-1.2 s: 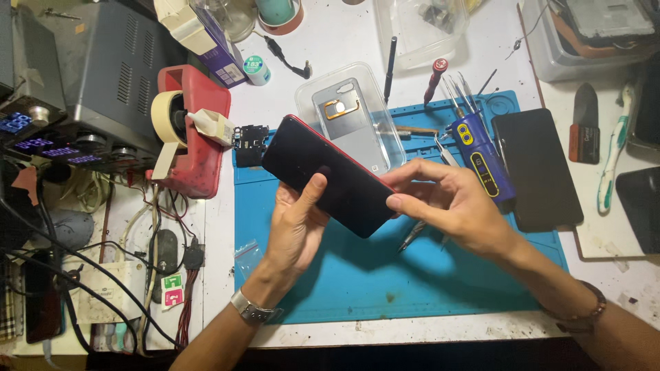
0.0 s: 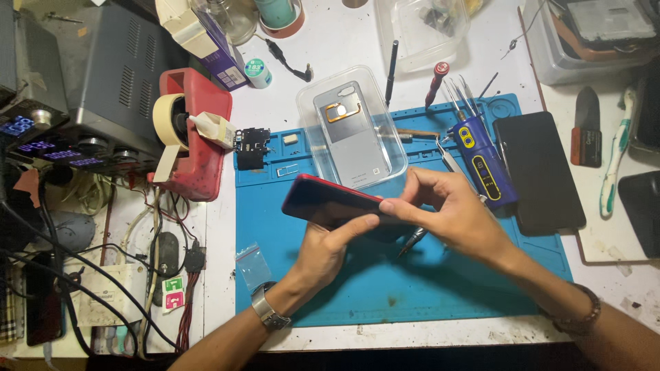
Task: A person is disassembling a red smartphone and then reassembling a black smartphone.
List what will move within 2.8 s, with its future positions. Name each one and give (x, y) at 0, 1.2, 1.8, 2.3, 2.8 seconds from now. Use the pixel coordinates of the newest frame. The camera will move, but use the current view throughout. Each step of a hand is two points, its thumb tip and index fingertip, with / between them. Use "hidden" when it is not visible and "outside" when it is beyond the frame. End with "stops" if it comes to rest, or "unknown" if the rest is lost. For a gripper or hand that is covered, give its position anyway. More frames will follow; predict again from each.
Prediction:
left hand: (381, 221)/(378, 203) (364, 214)/(362, 193) (378, 223)/(375, 198) (366, 217)/(362, 188) (382, 226)/(377, 194)
right hand: (384, 208)/(395, 212) (394, 208)/(377, 205) (378, 205)/(393, 223) (387, 201)/(387, 214) (382, 200)/(406, 221)

